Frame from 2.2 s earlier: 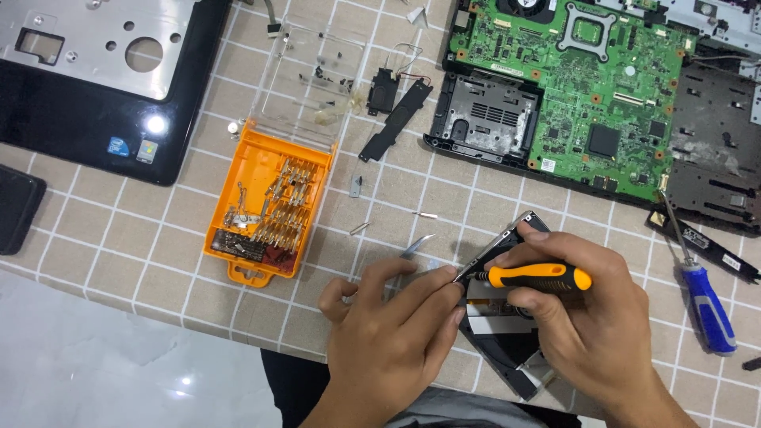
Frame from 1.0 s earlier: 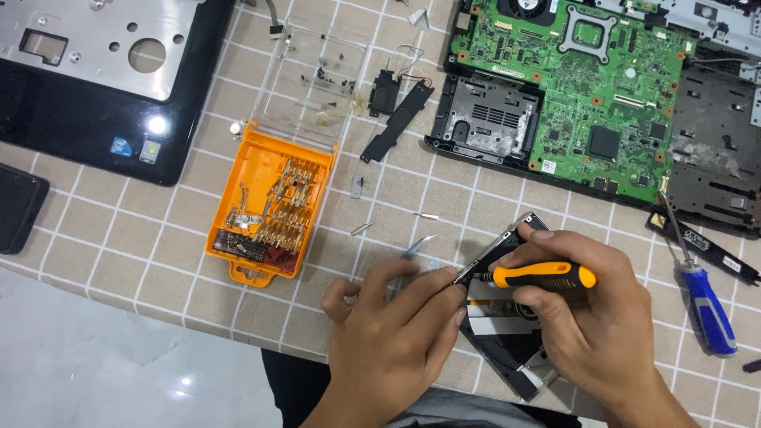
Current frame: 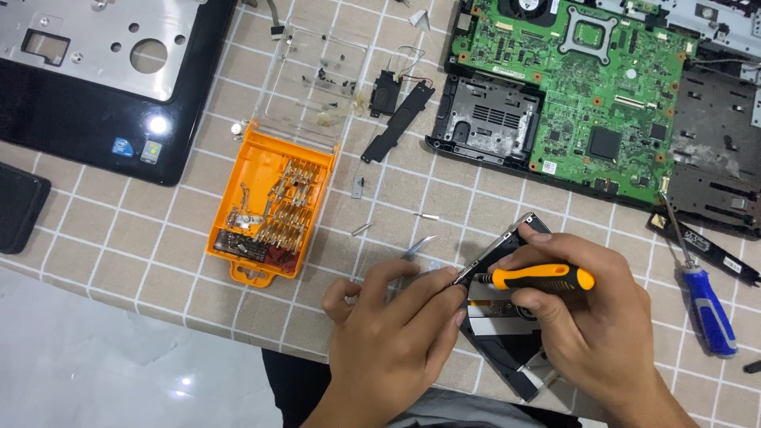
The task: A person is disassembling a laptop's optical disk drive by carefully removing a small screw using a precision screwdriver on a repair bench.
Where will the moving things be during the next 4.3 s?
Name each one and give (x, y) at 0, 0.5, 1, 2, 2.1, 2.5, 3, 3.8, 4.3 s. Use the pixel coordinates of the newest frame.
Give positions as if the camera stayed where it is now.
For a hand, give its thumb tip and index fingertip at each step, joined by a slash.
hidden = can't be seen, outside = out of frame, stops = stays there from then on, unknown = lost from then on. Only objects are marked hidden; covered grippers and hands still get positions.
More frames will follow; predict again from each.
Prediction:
right hand: (520, 291)/(545, 239) (524, 285)/(550, 237) (522, 290)/(545, 240) (524, 288)/(548, 240) (524, 287)/(548, 239) (528, 288)/(553, 239) (519, 287)/(543, 242) (526, 289)/(551, 240) (536, 286)/(558, 239)

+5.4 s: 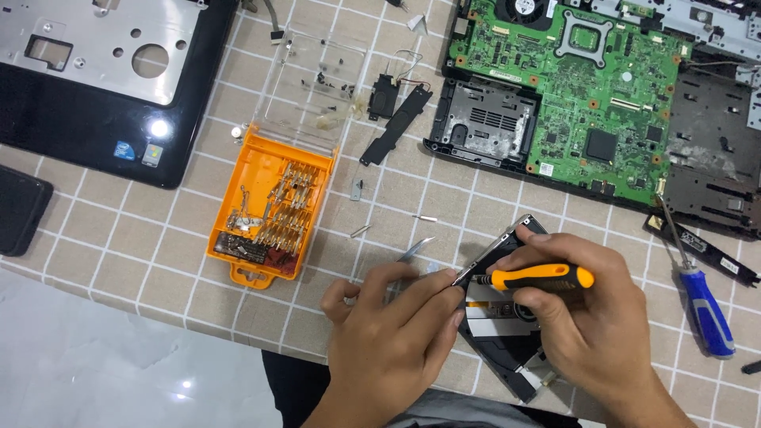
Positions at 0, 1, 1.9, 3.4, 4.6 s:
right hand: (523, 290)/(542, 241) (528, 289)/(548, 240) (525, 290)/(544, 244) (541, 288)/(557, 240) (537, 287)/(553, 240)

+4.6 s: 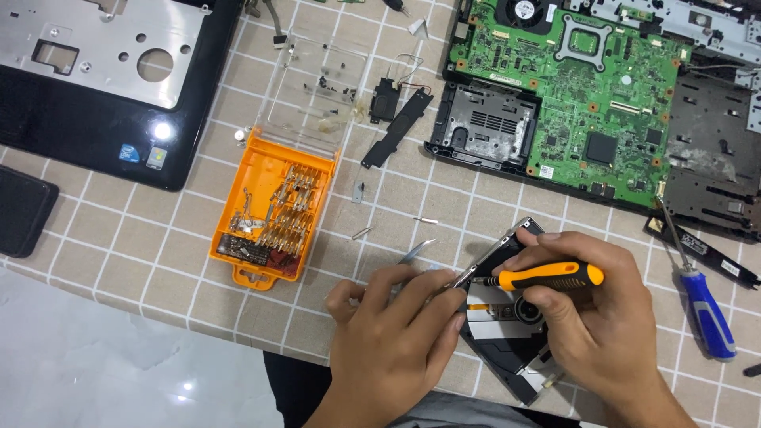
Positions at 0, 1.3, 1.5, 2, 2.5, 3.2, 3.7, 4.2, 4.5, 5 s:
orange and black precision screwdriver: (543, 276) (543, 276) (543, 277) (536, 281) (540, 280) (542, 279) (544, 281) (548, 319) (537, 313) (539, 315)
left hand: (456, 314)/(460, 299) (455, 312)/(459, 299) (454, 312)/(461, 300) (457, 312)/(460, 300) (457, 315)/(461, 300) (456, 314)/(460, 296) (455, 312)/(459, 297) (480, 340)/(453, 313) stops
right hand: (536, 289)/(552, 241) (534, 290)/(550, 242) (535, 290)/(553, 243) (528, 294)/(544, 247) (534, 293)/(549, 248) (532, 291)/(548, 244) (534, 294)/(550, 249) (544, 338)/(569, 281) (528, 330)/(557, 275) (522, 334)/(538, 289)

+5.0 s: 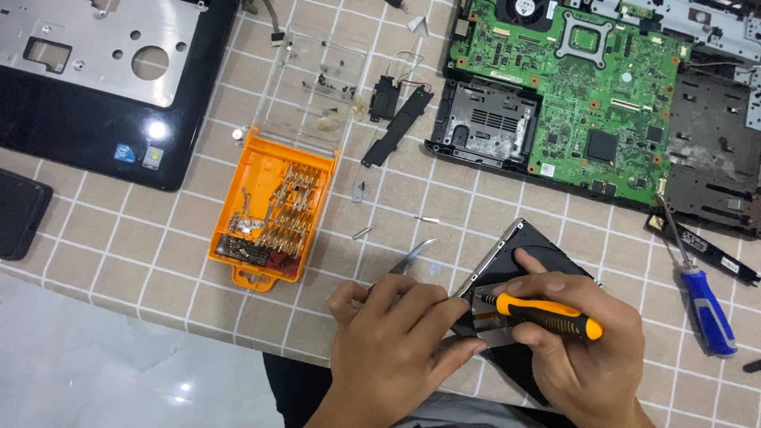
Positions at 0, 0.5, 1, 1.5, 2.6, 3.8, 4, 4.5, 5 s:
right hand: (525, 333)/(541, 288) (517, 339)/(537, 302) (523, 340)/(527, 306) (535, 337)/(532, 312) (537, 337)/(568, 296) (543, 336)/(572, 295) (546, 335)/(561, 299) (532, 336)/(539, 312) (538, 335)/(555, 303)

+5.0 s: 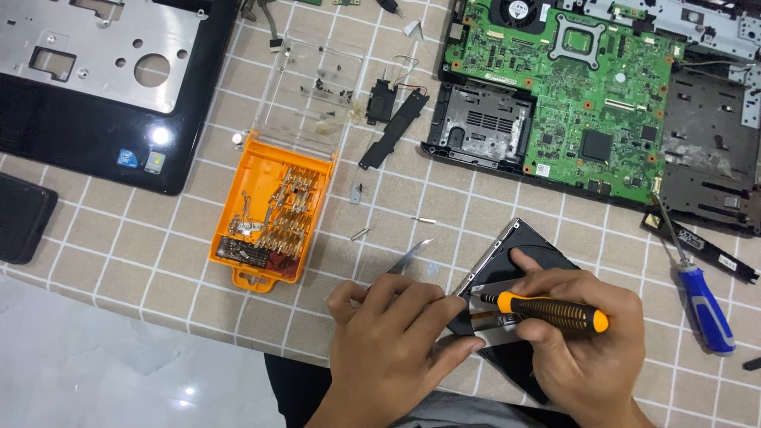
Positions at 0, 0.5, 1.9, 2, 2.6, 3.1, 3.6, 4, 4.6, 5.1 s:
orange and black precision screwdriver: (546, 310) (537, 316) (542, 325) (544, 325) (544, 323) (545, 322) (549, 322) (549, 322) (577, 298) (557, 265)
left hand: (479, 336)/(455, 310) (478, 337)/(454, 313) (477, 334)/(455, 313) (478, 336)/(457, 312) (475, 335)/(460, 305) (473, 338)/(463, 302) (476, 332)/(460, 308) (477, 335)/(463, 303) (474, 336)/(464, 305) (483, 332)/(470, 316)
right hand: (531, 333)/(549, 301) (510, 344)/(527, 307) (512, 352)/(553, 318) (515, 352)/(551, 322) (518, 349)/(548, 328) (520, 346)/(560, 309) (524, 343)/(563, 307) (524, 343)/(566, 306) (579, 315)/(598, 274) (551, 283)/(565, 241)

